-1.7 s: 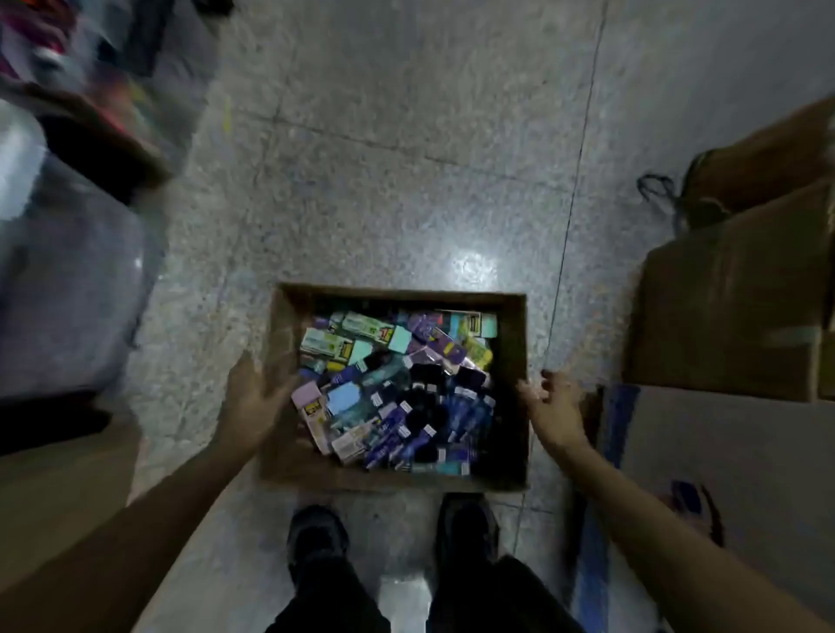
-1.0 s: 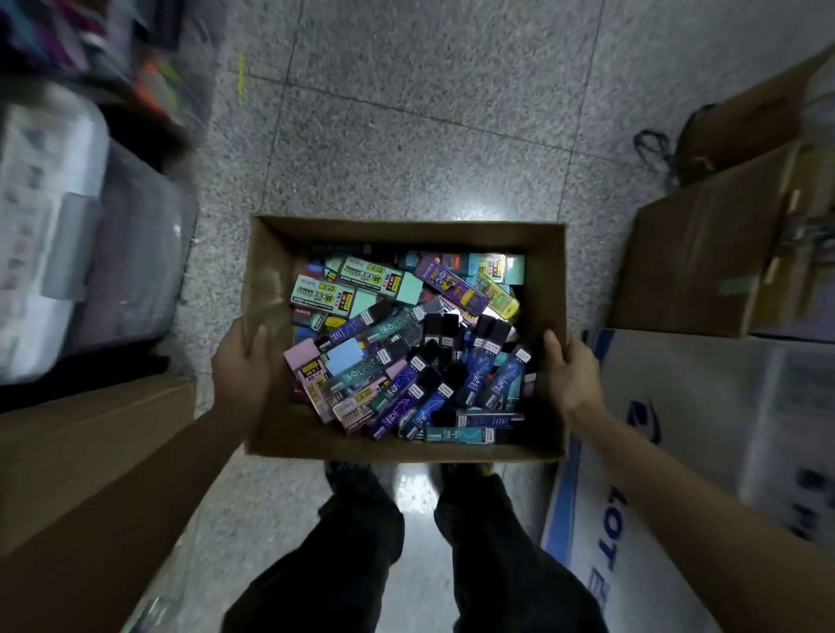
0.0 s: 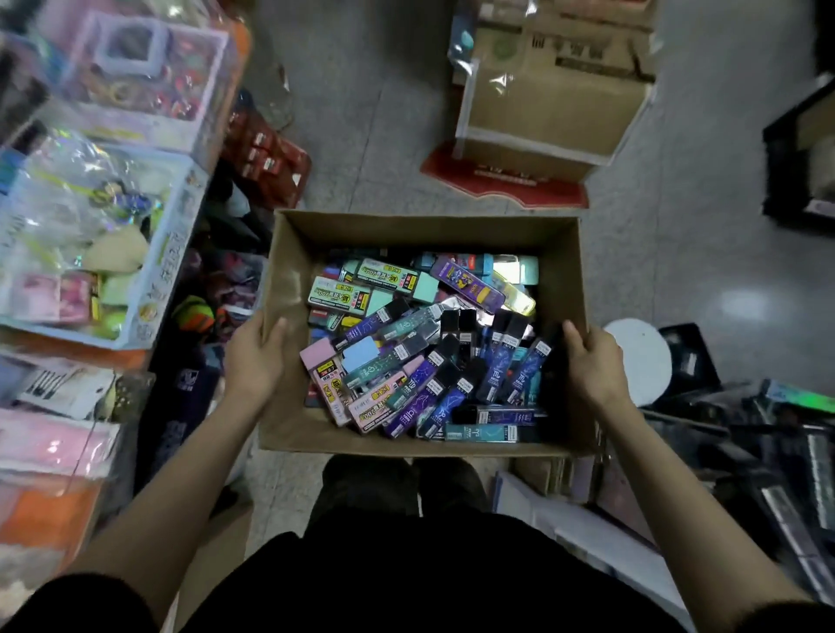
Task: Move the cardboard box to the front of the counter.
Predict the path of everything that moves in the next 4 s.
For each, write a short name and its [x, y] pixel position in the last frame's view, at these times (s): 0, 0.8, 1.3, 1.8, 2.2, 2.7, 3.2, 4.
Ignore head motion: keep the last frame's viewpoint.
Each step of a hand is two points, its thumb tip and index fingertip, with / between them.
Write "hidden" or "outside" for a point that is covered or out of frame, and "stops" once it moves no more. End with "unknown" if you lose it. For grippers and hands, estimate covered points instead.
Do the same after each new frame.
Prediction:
open cardboard box of stationery: [428, 334] outside outside outside outside outside outside outside
left hand: [280, 317]/[281, 324] outside outside outside outside outside outside outside
right hand: [567, 322]/[565, 339] outside outside outside outside outside outside outside

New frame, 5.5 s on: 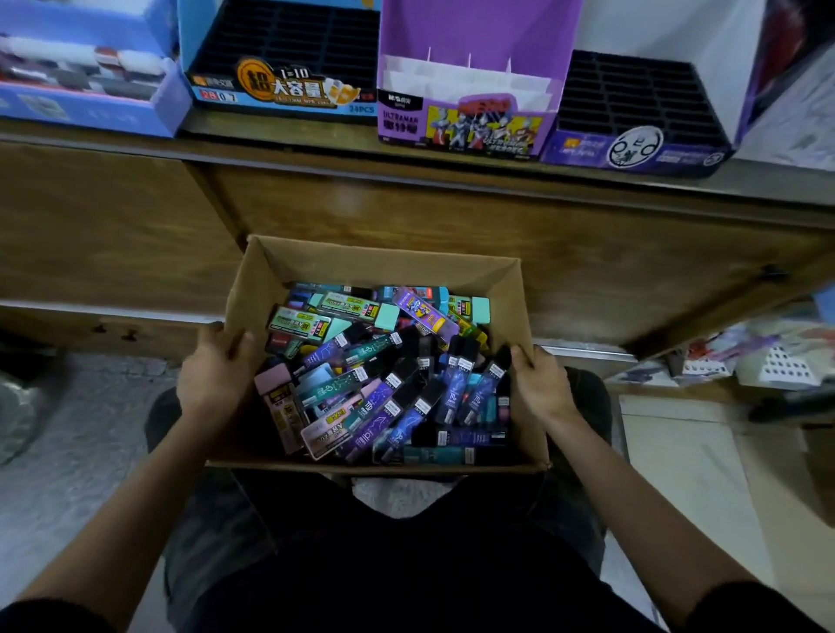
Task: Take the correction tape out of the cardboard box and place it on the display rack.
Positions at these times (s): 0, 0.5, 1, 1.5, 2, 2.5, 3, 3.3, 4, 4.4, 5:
open cardboard box of stationery: [381, 359] [402, 287] stops
slim blue case with black cap: [484, 388] [482, 364] [460, 363] [469, 350] [491, 292] [537, 269] outside outside outside outside outside
slim blue case with black cap: [410, 420] [410, 420] [385, 402] [368, 373] [458, 283] [475, 241] [484, 75] [481, 64] [504, 54] [565, 44] outside
slim purple case with black cap: hidden hidden hidden hidden [417, 336] [427, 295] [429, 169] [424, 156] [440, 161] [487, 152] [469, 116]
slim violet case with black cap: hidden hidden hidden [336, 381] [399, 285] [426, 237] [414, 88] [411, 82] [427, 79] [478, 76] [469, 53]
left hand: [247, 334]/[218, 339] [413, 397]/[370, 347] [388, 386]/[367, 361] [353, 353]/[345, 349] [431, 282]/[433, 269] [469, 255]/[458, 223] [469, 119]/[457, 80] [467, 112]/[450, 67] [485, 112]/[475, 61] [541, 104]/[521, 68] [521, 68]/[501, 39]
right hand: [514, 346]/[514, 361] [457, 364]/[492, 355] [433, 368]/[458, 335] [452, 347]/[456, 338] [444, 266]/[449, 267] [570, 195]/[500, 214] outside outside outside/[599, 0] [562, 45]/[553, 48] outside

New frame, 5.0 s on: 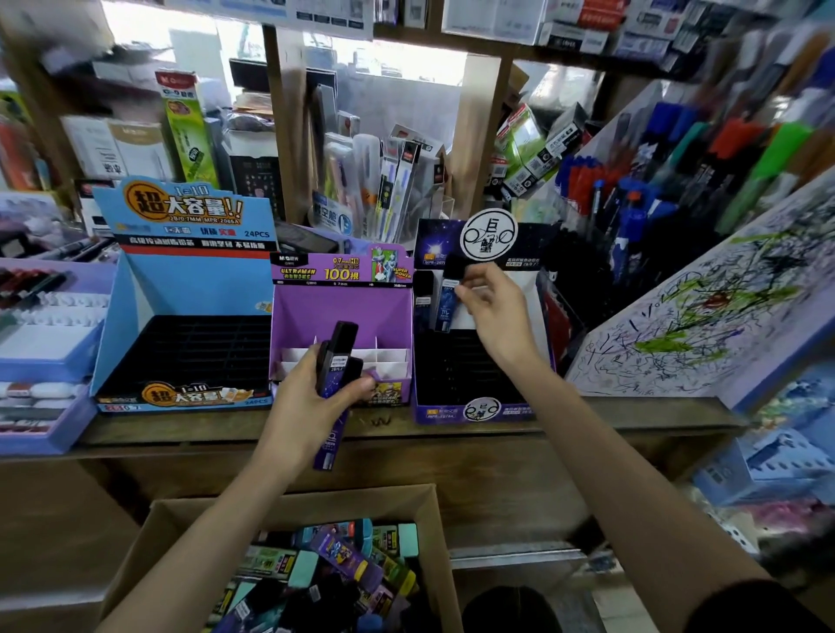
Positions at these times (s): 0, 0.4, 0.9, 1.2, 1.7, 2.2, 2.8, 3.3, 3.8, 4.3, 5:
slim purple case with black cap: [334, 424] [329, 429] [339, 462] [370, 466] [368, 425] [491, 299] [476, 312] stops
slim violet case with black cap: [334, 372] [327, 377] [336, 400] [350, 404] [321, 383] [321, 388] [350, 398] [379, 400] [448, 353] [491, 310] [491, 315]
slim green case with black cap: hidden hidden hidden [343, 475] [337, 452] [318, 458] [327, 453] [348, 451] [356, 429] [352, 431] [400, 425]
left hand: [375, 379]/[358, 358] [367, 386]/[354, 366] [371, 408]/[365, 389] [381, 405]/[387, 390] [361, 385]/[369, 371] [358, 384]/[365, 398] [352, 393]/[372, 390] [374, 391]/[391, 393] [362, 363]/[397, 381] [355, 372]/[397, 385] [423, 403]/[414, 384]
right hand: [457, 287]/[460, 278] [450, 296]/[448, 286] [472, 365]/[474, 350] [481, 361]/[482, 348] [365, 415]/[367, 408] [492, 298]/[494, 295] [475, 317]/[476, 315] [430, 342]/[422, 348] [463, 341]/[465, 347] [492, 303]/[489, 300] [498, 302]/[503, 309]

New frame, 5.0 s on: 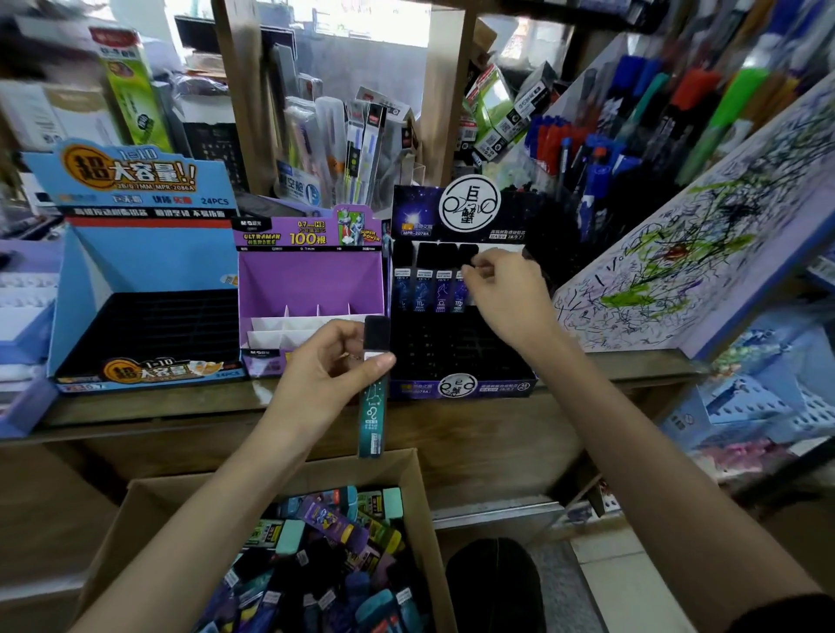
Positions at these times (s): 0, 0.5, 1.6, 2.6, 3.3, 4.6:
slim green case with black cap: [374, 388] [457, 335] [483, 279] stops
wide turquoise case with cartoon label: hidden hidden hidden [383, 624] [379, 632] [340, 541]
slim blue constellation case with black cap: hidden hidden hidden [265, 611] [268, 611] [310, 529]
left hand: [393, 361]/[384, 344] [462, 331]/[442, 300] [445, 385]/[446, 356] outside/[259, 598] outside [340, 556]/[330, 540]
right hand: [467, 263]/[473, 271] [463, 294]/[469, 279] [491, 256]/[490, 246] [368, 622]/[381, 580] [372, 632]/[367, 583] [343, 511]/[335, 500]

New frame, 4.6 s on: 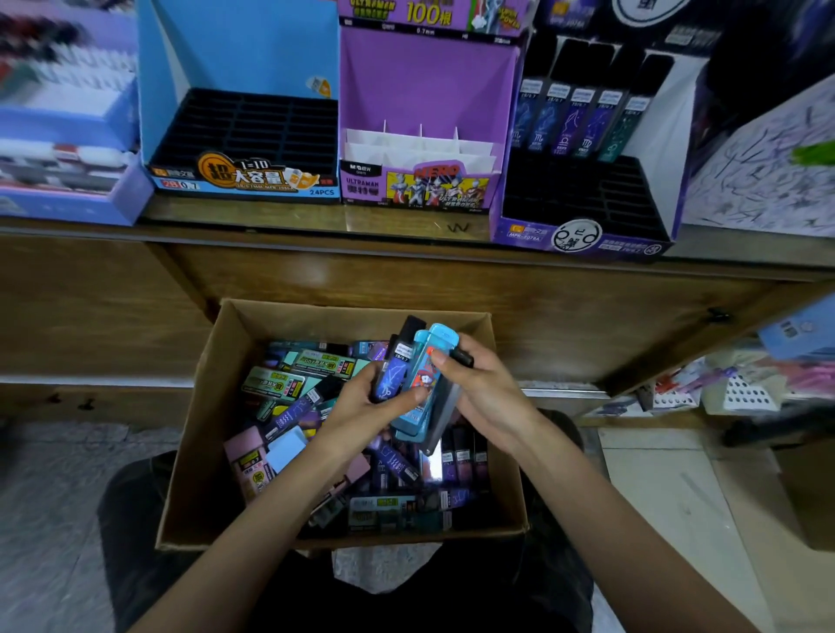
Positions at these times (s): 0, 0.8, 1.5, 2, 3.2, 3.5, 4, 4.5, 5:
slim teal case with black cap: [445, 402] [537, 334] [675, 102] [667, 107] [658, 110] stops
wide turquoise case with cartoon label: [425, 376] [468, 285] [511, 190] [509, 194] [402, 166] outside [370, 96] [367, 61] [367, 61]
wide turquoise case with cartoon label: [416, 398] [455, 327] [496, 233] [494, 236] [368, 162] [293, 164] [286, 178] [337, 166] [370, 61]
slim blue constellation case with black cap: [397, 362] [431, 267] [475, 166] [474, 170] [333, 132] [245, 123] [238, 141] [292, 125] [274, 145]
slim indigo case with black cap: hidden [417, 261] [459, 186] [458, 191] [289, 197] [240, 199] [260, 196] [279, 194] [249, 184]
left hand: [427, 387]/[413, 375] [459, 310]/[454, 289] [509, 205]/[497, 191] [506, 210]/[496, 191] [371, 154]/[377, 149] [278, 146]/[281, 158] [273, 157]/[277, 172] [317, 143]/[327, 149] [253, 131]/[289, 173]
right hand: [431, 351]/[421, 341] [563, 265]/[538, 258] [702, 51]/[718, 39] [681, 65]/[689, 53] [407, 141]/[402, 130] outside [381, 87]/[390, 114] [342, 127]/[340, 120] [376, 40]/[373, 16]

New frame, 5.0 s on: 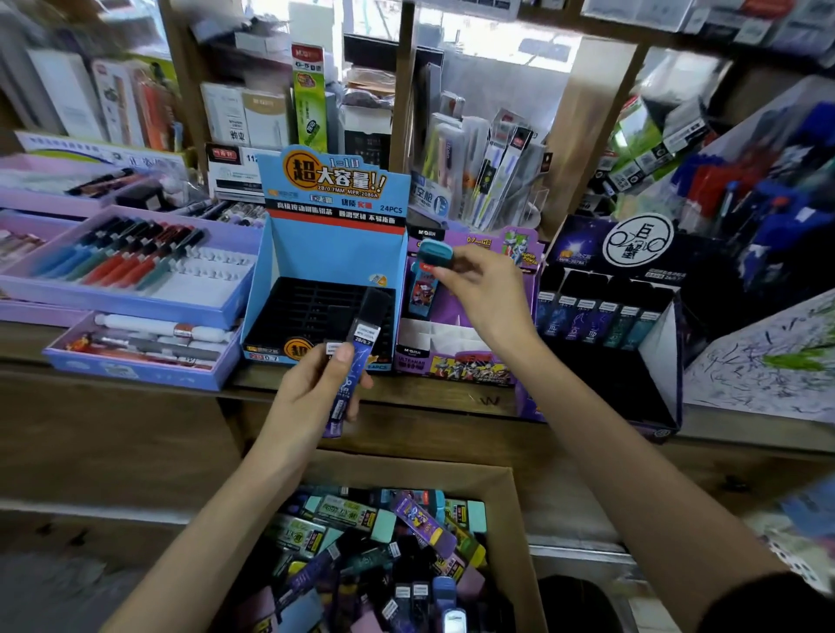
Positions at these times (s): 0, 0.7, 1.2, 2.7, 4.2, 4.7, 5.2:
wide turquoise case with cartoon label: [427, 279] [420, 298] stops
slim blue constellation case with black cap: [359, 350] [396, 361] [599, 277] [544, 311] stops
slim indigo case with black cap: [337, 378] [367, 378] [445, 381] [565, 359] [563, 313] stops
wide case with pink cap: hidden hidden hidden hidden outside outside [329, 624]
wide cartoon case with blue cap: hidden hidden hidden hidden outside outside [455, 625]
left hand: [350, 346]/[365, 366] [386, 357]/[398, 367] [459, 360]/[475, 375] [577, 374]/[571, 374] [371, 551]/[376, 537] outside/[347, 612] [340, 604]/[348, 584]
right hand: [434, 269]/[432, 253] [439, 310]/[423, 328] [614, 264]/[622, 258] [595, 344]/[601, 337] [518, 499]/[506, 492] outside/[445, 561] [446, 616]/[445, 574]

